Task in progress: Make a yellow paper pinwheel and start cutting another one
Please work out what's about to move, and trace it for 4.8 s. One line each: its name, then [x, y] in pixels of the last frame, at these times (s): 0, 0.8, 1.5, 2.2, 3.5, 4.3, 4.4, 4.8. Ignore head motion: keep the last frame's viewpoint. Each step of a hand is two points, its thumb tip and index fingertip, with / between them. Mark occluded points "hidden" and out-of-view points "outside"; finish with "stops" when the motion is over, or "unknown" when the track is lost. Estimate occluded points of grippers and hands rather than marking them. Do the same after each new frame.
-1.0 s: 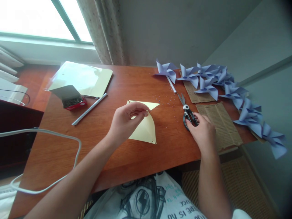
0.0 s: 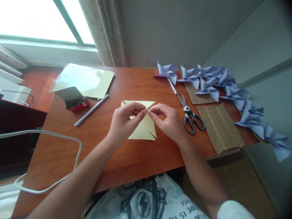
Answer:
yellow pinwheel paper: [142, 122] [138, 135] [145, 116] [146, 121] [149, 122] [163, 107] [163, 107] [161, 109]
left hand: [148, 113]/[147, 113] [151, 113]/[146, 117] [131, 99]/[129, 97] [137, 103]/[137, 105] [136, 104]/[134, 106] [148, 115]/[146, 119] [146, 112]/[146, 117] [145, 113]/[145, 115]
right hand: [149, 115]/[149, 115] [149, 118]/[150, 121] [164, 108]/[164, 108] [163, 105]/[162, 105] [165, 104]/[164, 105] [184, 96]/[183, 99] [185, 96]/[183, 98] [180, 97]/[179, 99]

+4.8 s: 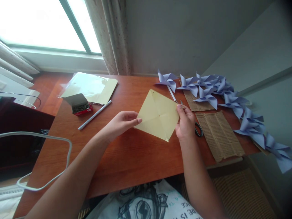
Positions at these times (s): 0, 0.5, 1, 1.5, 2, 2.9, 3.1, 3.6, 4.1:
yellow pinwheel paper: [159, 116] [148, 120] [146, 122] [147, 124] stops
left hand: [144, 120]/[145, 121] [143, 117]/[143, 117] [86, 97]/[85, 96] [86, 108]/[88, 109] [85, 109]/[87, 111] [86, 104]/[86, 104] [86, 106]/[86, 105] [87, 105]/[85, 105] [90, 107]/[87, 106]
right hand: [178, 105]/[177, 106] [162, 112]/[160, 111] [157, 115]/[156, 114] [157, 116]/[155, 115] stops

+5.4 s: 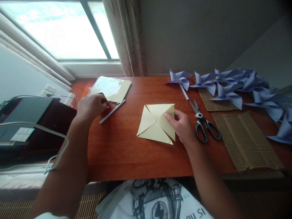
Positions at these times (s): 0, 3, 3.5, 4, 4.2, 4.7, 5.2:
yellow pinwheel paper: [156, 122] [146, 125] [147, 125] [148, 124] [150, 121] stops
right hand: [165, 114]/[163, 114] [157, 115]/[156, 110] [159, 114]/[157, 110] [159, 114]/[158, 109] [161, 112]/[160, 108] stops

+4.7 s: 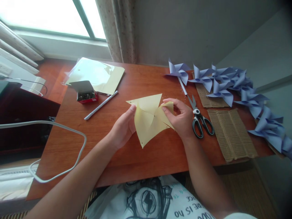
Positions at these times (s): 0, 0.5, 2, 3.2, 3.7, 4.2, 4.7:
yellow pinwheel paper: [152, 117] [152, 116] [144, 108] [145, 110] [143, 112] [142, 112] [140, 112]
left hand: [136, 104]/[151, 104] [146, 115]/[150, 112] [140, 111]/[142, 107] [149, 119]/[148, 107] [148, 118]/[148, 109] [147, 118]/[145, 110] [141, 112]/[140, 104]
right hand: [164, 107]/[163, 103] [164, 108]/[163, 102] [144, 122]/[141, 123] [152, 113]/[151, 114] [152, 114]/[151, 116] [152, 115]/[150, 116] [154, 124]/[149, 126]

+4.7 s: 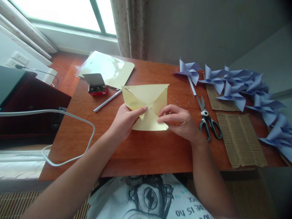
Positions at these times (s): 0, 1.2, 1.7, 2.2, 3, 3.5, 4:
yellow pinwheel paper: [149, 107] [152, 109] [152, 109] [153, 109] [154, 110] [148, 109] [148, 109]
left hand: [150, 107]/[149, 100] [157, 115]/[155, 108] [158, 116]/[157, 109] [154, 113]/[152, 107] [155, 111]/[152, 106] [156, 115]/[153, 107] [156, 114]/[154, 106]
right hand: [162, 121]/[157, 123] [157, 116]/[157, 118] [158, 115]/[158, 118] [164, 110]/[164, 112] [175, 107]/[174, 106] [162, 115]/[155, 114] [162, 115]/[154, 115]

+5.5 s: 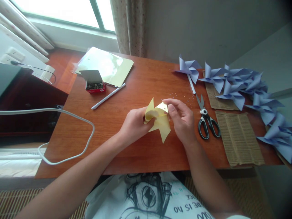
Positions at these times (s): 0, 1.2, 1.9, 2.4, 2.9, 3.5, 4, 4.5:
yellow pinwheel paper: [158, 117] [154, 113] [155, 112] [156, 112] [156, 113] [155, 112] [156, 112] [157, 113]
left hand: [155, 119]/[152, 123] [157, 119]/[155, 114] [156, 116]/[152, 111] [155, 114]/[152, 112] [156, 116]/[154, 115] [158, 116]/[154, 112] [157, 115]/[155, 108] [157, 117]/[160, 109]
right hand: [167, 107]/[162, 103] [159, 112]/[158, 111] [165, 110]/[165, 110] [159, 113]/[159, 111] [155, 115]/[161, 115] [156, 114]/[161, 115] [166, 110]/[161, 109] [159, 123]/[158, 114]

